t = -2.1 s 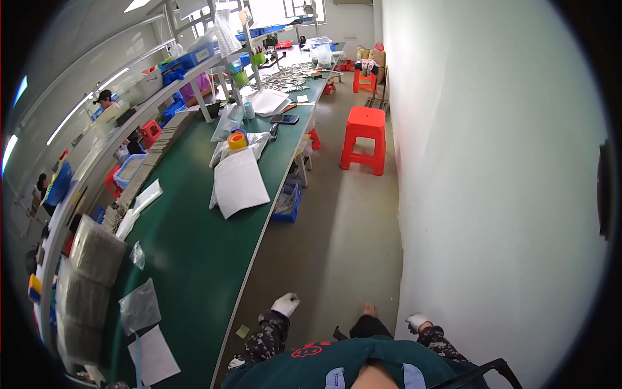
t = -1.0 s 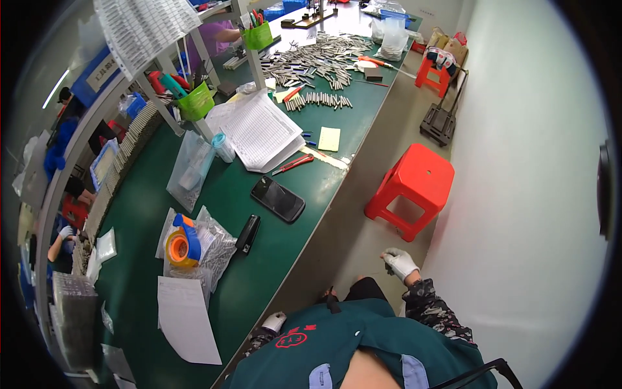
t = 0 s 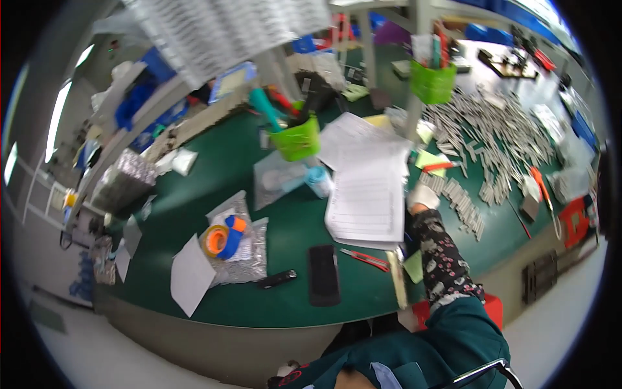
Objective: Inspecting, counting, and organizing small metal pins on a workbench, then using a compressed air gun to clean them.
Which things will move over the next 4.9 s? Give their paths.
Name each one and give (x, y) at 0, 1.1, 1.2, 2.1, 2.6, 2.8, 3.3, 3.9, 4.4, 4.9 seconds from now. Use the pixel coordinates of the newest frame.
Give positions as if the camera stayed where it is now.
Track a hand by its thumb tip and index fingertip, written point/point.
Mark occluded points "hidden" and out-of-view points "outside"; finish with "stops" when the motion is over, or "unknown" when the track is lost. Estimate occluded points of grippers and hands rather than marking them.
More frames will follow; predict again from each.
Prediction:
small metal pin: hidden hidden hidden (138, 342) (121, 326) (118, 314) hidden hidden hidden hidden
left hand: (292, 357)/(291, 358) (292, 374)/(292, 374) (288, 377)/(288, 376) (233, 385)/(238, 385) (166, 371)/(169, 372) (145, 360)/(147, 360) (153, 360)/(155, 362) (114, 332)/(117, 334) (104, 327)/(107, 329) (90, 299)/(91, 299)
right hand: (416, 193)/(418, 192) (275, 264)/(275, 263) (259, 284)/(258, 283) (140, 344)/(141, 343) (122, 329)/(123, 327) (119, 317)/(120, 316) (104, 317)/(107, 318) (134, 288)/(135, 286) (98, 293)/(100, 293) (95, 284)/(96, 285)

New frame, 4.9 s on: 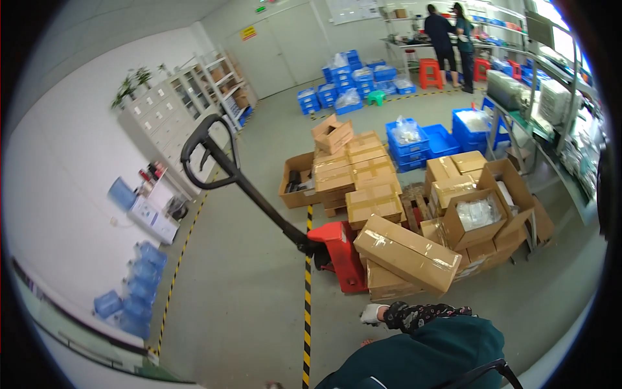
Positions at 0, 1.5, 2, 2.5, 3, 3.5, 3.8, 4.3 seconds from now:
left hand: (248, 380)/(244, 379) (429, 333)/(425, 329) (504, 297)/(498, 296) (561, 275)/(557, 274) unknown
right hand: (360, 326)/(365, 327) (488, 381)/(485, 381) (506, 387)/(504, 388) unknown

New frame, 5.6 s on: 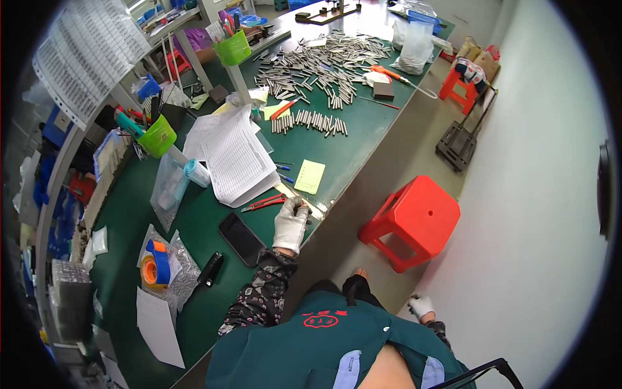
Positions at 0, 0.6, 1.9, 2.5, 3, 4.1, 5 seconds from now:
ballpoint pen with blue end: (284, 177) (284, 177) (284, 177) (284, 177) (284, 177) (282, 173) (279, 148)
left hand: (305, 206)/(304, 204) (288, 132)/(284, 134) (279, 155)/(261, 152) (266, 175)/(244, 176) (326, 296)/(315, 300) (297, 194)/(297, 200) (338, 244)/(335, 241)
right hand: (408, 298)/(407, 298) (411, 244)/(410, 245) (406, 148)/(404, 152) (369, 151)/(368, 153) (344, 188)/(343, 190) (363, 157)/(362, 161) (278, 131)/(276, 161)

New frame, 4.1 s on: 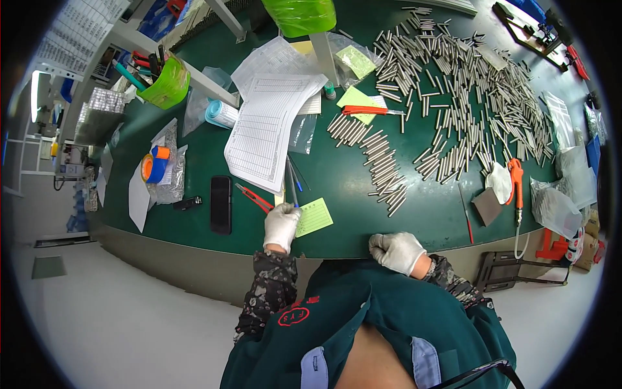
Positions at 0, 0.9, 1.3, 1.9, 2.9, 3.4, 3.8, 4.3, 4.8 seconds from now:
ballpoint pen with blue end: (293, 187) (263, 208) (192, 266) (171, 219) (171, 219) (180, 204) (148, 207) (135, 179) hidden
printed paper form: (138, 197) (138, 197) (138, 197) (138, 197) (138, 197) (151, 193) (132, 203) (133, 204) (137, 208)
left hand: (296, 210)/(294, 212) (276, 281)/(278, 275) (225, 325)/(227, 322) (187, 305)/(189, 302) (141, 252)/(143, 250) (144, 252)/(146, 250) (141, 250)/(142, 247) (126, 226)/(122, 221) (134, 215)/(129, 209)
right hand: (375, 250)/(373, 250) (282, 183)/(264, 203) (192, 255)/(196, 262) (168, 211)/(171, 216) (172, 209)/(178, 209) (180, 195)/(186, 196) (150, 196)/(150, 194) (135, 182)/(133, 173) (86, 228)/(86, 222)

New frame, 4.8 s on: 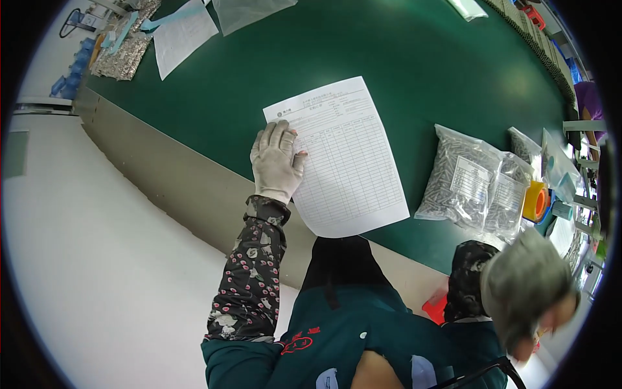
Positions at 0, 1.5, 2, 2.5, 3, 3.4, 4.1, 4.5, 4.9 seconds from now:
ballpoint pen with blue end: hidden hidden (377, 119) (357, 131) (349, 140) (349, 138) (370, 129) (361, 137) (360, 139)
printed paper form: (340, 156) (334, 163) (334, 163) (334, 163) (332, 163) stops
left hand: (295, 155)/(284, 133) (276, 153)/(269, 139) unknown
right hand: (522, 316)/(536, 296) (449, 137)/(430, 115) (344, 123)/(346, 121) (322, 139)/(326, 136) (316, 148)/(321, 146) (319, 150)/(324, 147) (336, 133)/(341, 129) (325, 142)/(330, 140) (325, 141)/(331, 141)

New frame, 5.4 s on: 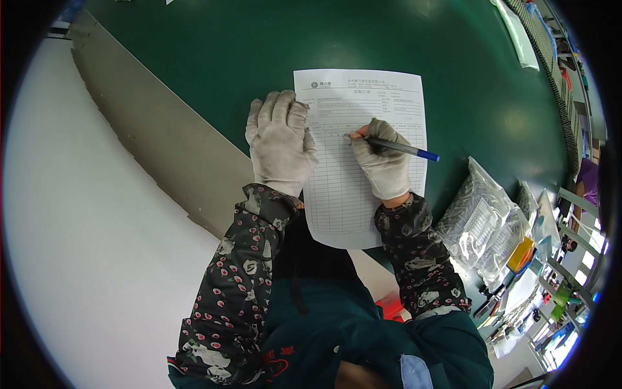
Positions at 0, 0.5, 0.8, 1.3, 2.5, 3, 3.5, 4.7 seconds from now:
ballpoint pen with blue end: (394, 146) (391, 145) (393, 145) (393, 146) (395, 145) (397, 146) (405, 143) (407, 146)
right hand: (355, 140)/(363, 143) (354, 141)/(364, 144) (356, 140)/(367, 144) (356, 141)/(366, 145) (357, 140)/(366, 142) (357, 138)/(367, 142) (364, 136)/(372, 140) (367, 138)/(377, 141)

